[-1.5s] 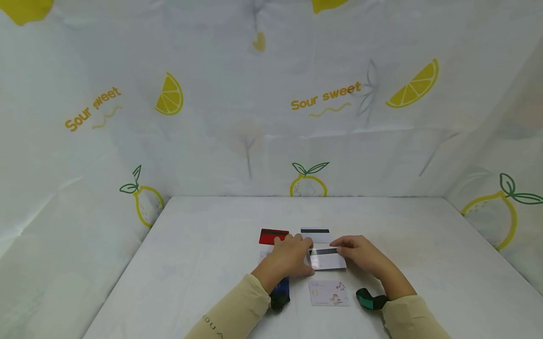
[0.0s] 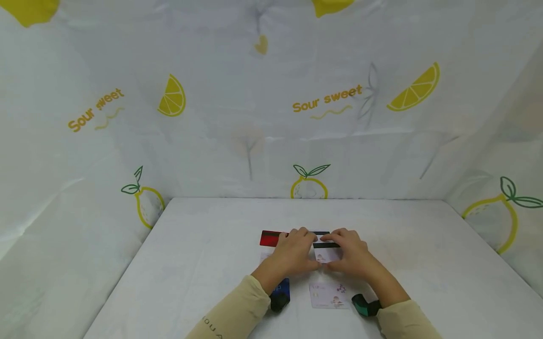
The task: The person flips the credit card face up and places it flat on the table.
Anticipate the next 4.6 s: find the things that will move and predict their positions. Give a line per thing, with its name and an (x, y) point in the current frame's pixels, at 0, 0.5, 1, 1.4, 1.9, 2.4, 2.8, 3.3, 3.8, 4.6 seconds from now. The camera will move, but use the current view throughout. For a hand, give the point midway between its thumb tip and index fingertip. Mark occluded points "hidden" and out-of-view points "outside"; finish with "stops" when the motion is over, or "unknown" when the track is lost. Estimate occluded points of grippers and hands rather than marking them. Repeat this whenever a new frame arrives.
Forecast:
pale pink illustrated card: (328, 252) (329, 252) (329, 250) (327, 249) (323, 248) (321, 247) (322, 242) (321, 247) (322, 252) (322, 261)
left hand: (326, 254) (327, 254) (329, 251) (328, 252) (327, 255) (326, 257) (321, 253) (319, 253) (319, 258) (316, 263)
right hand: (329, 254) (327, 253) (328, 251) (326, 247) (328, 244) (328, 244) (332, 239) (333, 251) (334, 257) (334, 264)

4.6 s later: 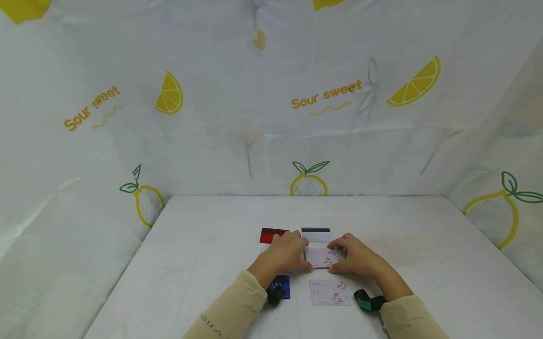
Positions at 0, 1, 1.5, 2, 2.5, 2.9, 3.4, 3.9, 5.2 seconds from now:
left hand: (316, 260) (296, 244) (266, 236) (269, 235) (270, 237) stops
right hand: (334, 261) (332, 256) (301, 237) (293, 238) (292, 240) (292, 239) stops

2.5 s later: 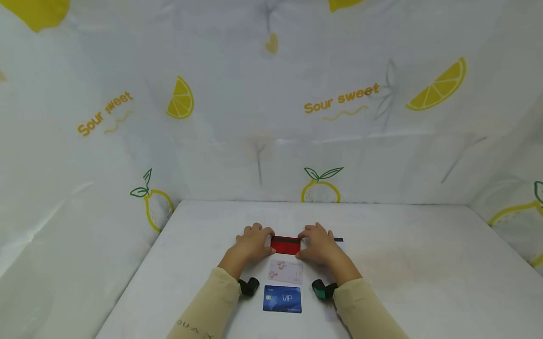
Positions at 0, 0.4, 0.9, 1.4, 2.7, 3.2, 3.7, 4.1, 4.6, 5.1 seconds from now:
red VIP card: (285, 245) (286, 245) (287, 244) (287, 242) (290, 242) (293, 242) (293, 240) (291, 234) (285, 234) (283, 233)
left hand: (280, 245) (280, 245) (282, 247) (282, 244) (285, 245) (290, 244) (292, 241) (293, 240) (293, 245) (293, 247)
right hand: (303, 249) (303, 248) (305, 246) (306, 244) (303, 244) (296, 244) (293, 241) (292, 235) (289, 232) (289, 231)

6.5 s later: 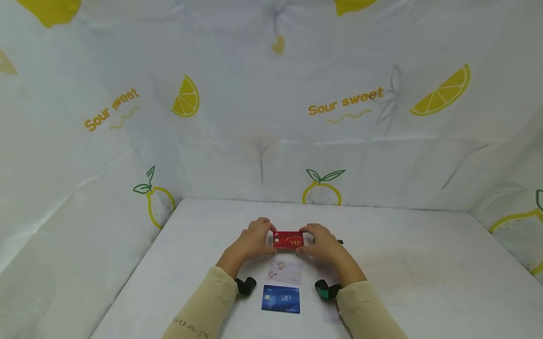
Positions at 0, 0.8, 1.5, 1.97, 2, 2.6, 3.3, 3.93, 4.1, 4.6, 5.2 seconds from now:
left hand: (282, 243) (280, 248) (280, 248) (293, 242) (296, 241) (323, 247) (323, 248) (323, 247) (322, 246) (322, 243) (331, 241)
right hand: (304, 242) (303, 249) (331, 246) (346, 248) (346, 248) (347, 247) (344, 246) (345, 244) (346, 243) (344, 242) (332, 239)

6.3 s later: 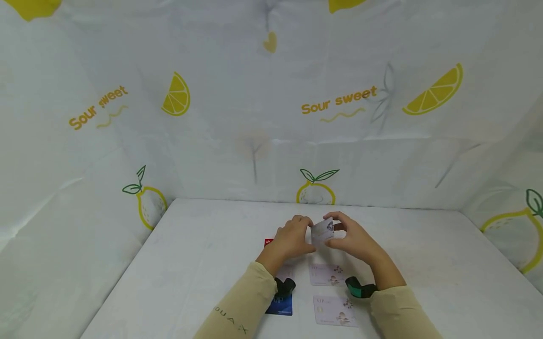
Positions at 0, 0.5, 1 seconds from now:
right hand: (331, 231) (337, 241) (337, 243)

